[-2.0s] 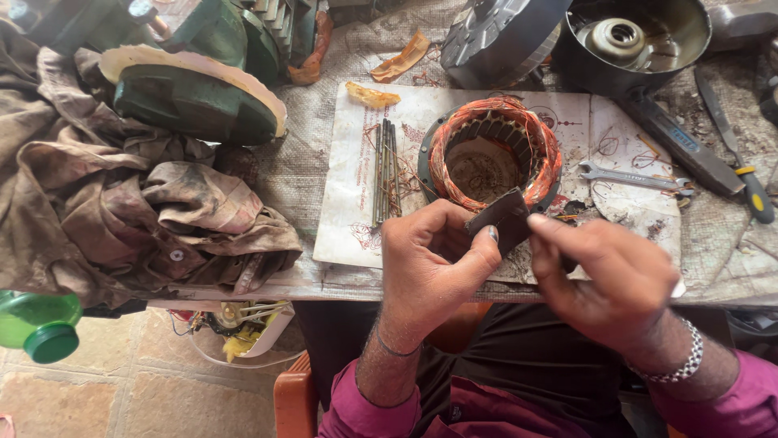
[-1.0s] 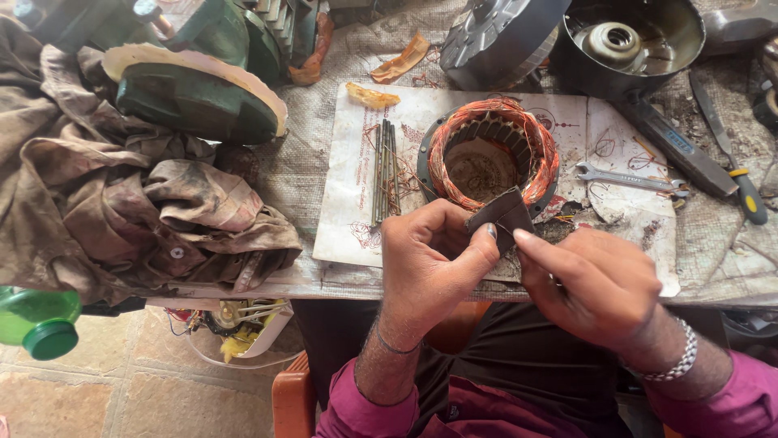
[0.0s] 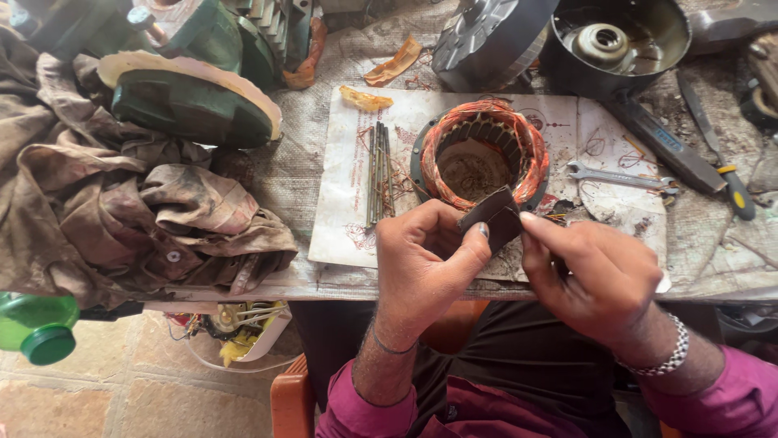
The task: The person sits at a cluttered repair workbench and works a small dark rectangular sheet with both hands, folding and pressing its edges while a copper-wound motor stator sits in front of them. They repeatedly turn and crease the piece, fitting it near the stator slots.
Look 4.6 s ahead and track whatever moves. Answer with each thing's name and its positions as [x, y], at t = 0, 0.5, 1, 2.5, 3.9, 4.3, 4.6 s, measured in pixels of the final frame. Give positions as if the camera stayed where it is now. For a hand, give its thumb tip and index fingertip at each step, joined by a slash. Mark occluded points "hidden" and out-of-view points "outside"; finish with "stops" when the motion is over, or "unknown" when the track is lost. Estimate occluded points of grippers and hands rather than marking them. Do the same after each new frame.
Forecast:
right hand: [529, 228]/[530, 213] [527, 234]/[527, 218] [519, 245]/[514, 226] [525, 241]/[513, 226] [516, 245]/[508, 225] [526, 231]/[523, 213] [517, 236]/[513, 213]

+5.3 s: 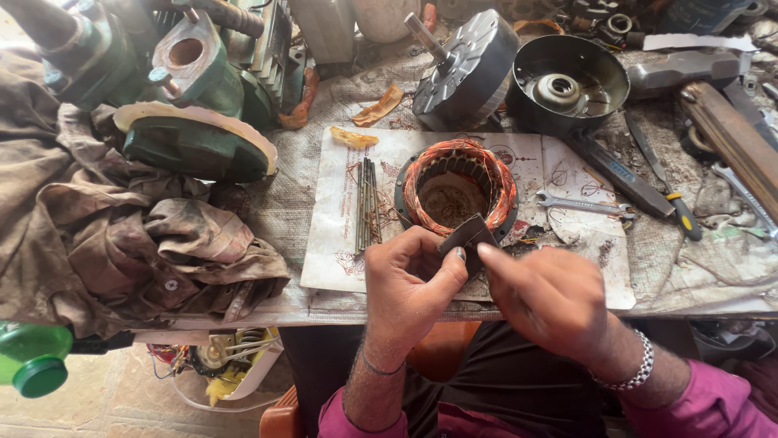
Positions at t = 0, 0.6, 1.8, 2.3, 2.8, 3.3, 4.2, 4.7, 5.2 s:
right hand: [497, 265]/[486, 247] [496, 261]/[491, 242] [493, 265]/[487, 244] [493, 267]/[487, 249] [497, 265]/[489, 248] [501, 263]/[493, 246] [505, 252]/[499, 236] [496, 268]/[486, 247] [496, 266]/[485, 247]

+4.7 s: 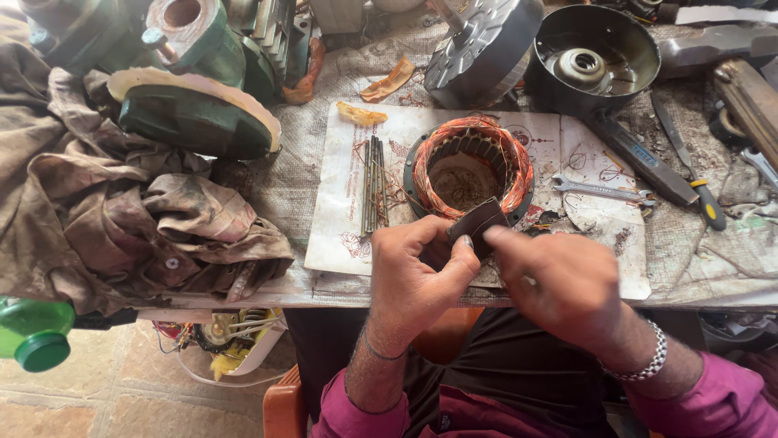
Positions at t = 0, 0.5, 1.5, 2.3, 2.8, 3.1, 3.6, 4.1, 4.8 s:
thin metal scraper blade: [528, 280] [527, 280] hidden hidden hidden hidden hidden [532, 280] [542, 265]
right hand: [504, 254]/[495, 232] [505, 253]/[494, 232] [504, 255]/[493, 234] [501, 255]/[489, 235] [498, 255]/[490, 236] [500, 254]/[486, 234] [499, 256]/[487, 236] [503, 255]/[495, 232] [515, 233]/[516, 210]

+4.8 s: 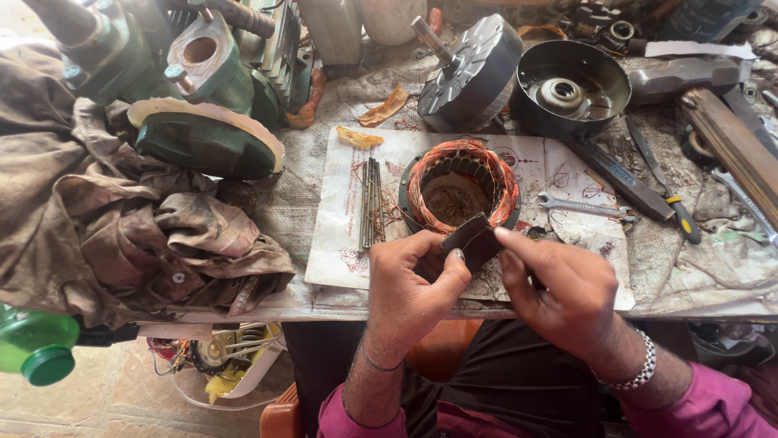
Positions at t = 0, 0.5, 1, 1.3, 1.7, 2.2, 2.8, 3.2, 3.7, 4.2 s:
right hand: [507, 249]/[506, 226] [507, 250]/[508, 226] [511, 249]/[508, 225] [507, 256]/[497, 236] [506, 257]/[497, 235] [511, 251]/[504, 229] [500, 271]/[484, 252] [512, 248]/[506, 228] stops

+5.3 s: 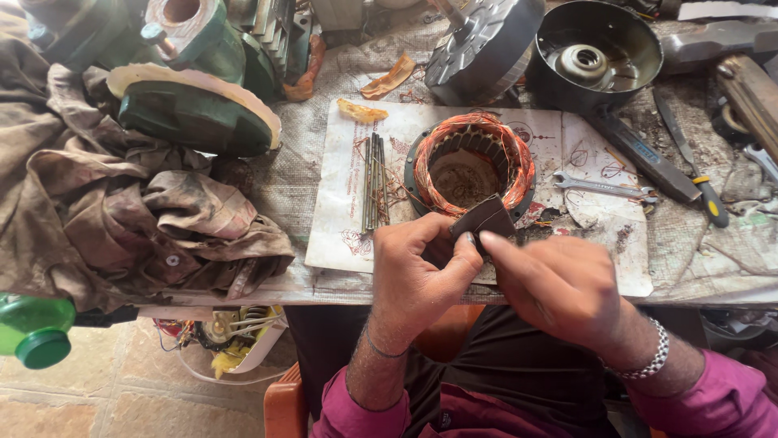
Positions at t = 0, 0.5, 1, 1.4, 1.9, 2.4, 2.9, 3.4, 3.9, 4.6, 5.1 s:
small dark rectangular sheet: [484, 221] [485, 221] [484, 221] [482, 223] [484, 222] [482, 223] [487, 227] [485, 231] [476, 224] [474, 211] [477, 197]
thin metal scraper blade: hidden hidden hidden [542, 271] [543, 269] [544, 268] [568, 237] [540, 218] [528, 204] [537, 209] [530, 199]
left hand: [471, 237]/[467, 240] [471, 237]/[469, 239] [471, 236]/[467, 239] [469, 237]/[468, 239] [470, 236]/[467, 239] [470, 238]/[468, 240] [473, 241]/[465, 247] [479, 247]/[471, 249] [465, 230]/[464, 235] [454, 219]/[451, 210] [481, 225]/[472, 201]
right hand: [505, 256]/[490, 235] [505, 253]/[492, 231] [507, 255]/[489, 236] [525, 234]/[513, 215] [517, 251]/[504, 233] [517, 238]/[513, 213] [546, 222]/[534, 208] [519, 224]/[511, 200] [513, 218]/[505, 199] [507, 209]/[515, 198] [508, 215]/[513, 198]

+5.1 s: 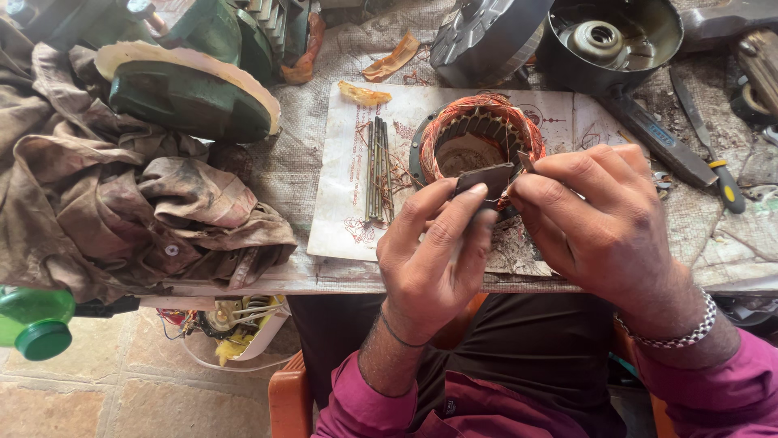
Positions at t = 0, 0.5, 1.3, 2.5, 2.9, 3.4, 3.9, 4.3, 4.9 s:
small dark rectangular sheet: [484, 184] [482, 196] [485, 209] [493, 213] [494, 215] [497, 216] stops
thin metal scraper blade: [539, 185] [542, 185] [544, 189] [586, 159] hidden hidden hidden hidden hidden
left hand: [488, 213]/[479, 187] [480, 215]/[466, 207] [490, 229]/[480, 225] [475, 220]/[480, 234] [480, 225]/[483, 238] [485, 227]/[484, 239] stops
right hand: [516, 202]/[521, 184] [516, 204]/[522, 189] [511, 216]/[516, 183] [563, 169]/[556, 142] [535, 222]/[536, 213] [520, 225]/[537, 215] [527, 227]/[536, 216] [525, 224]/[531, 208] [525, 231]/[530, 220]

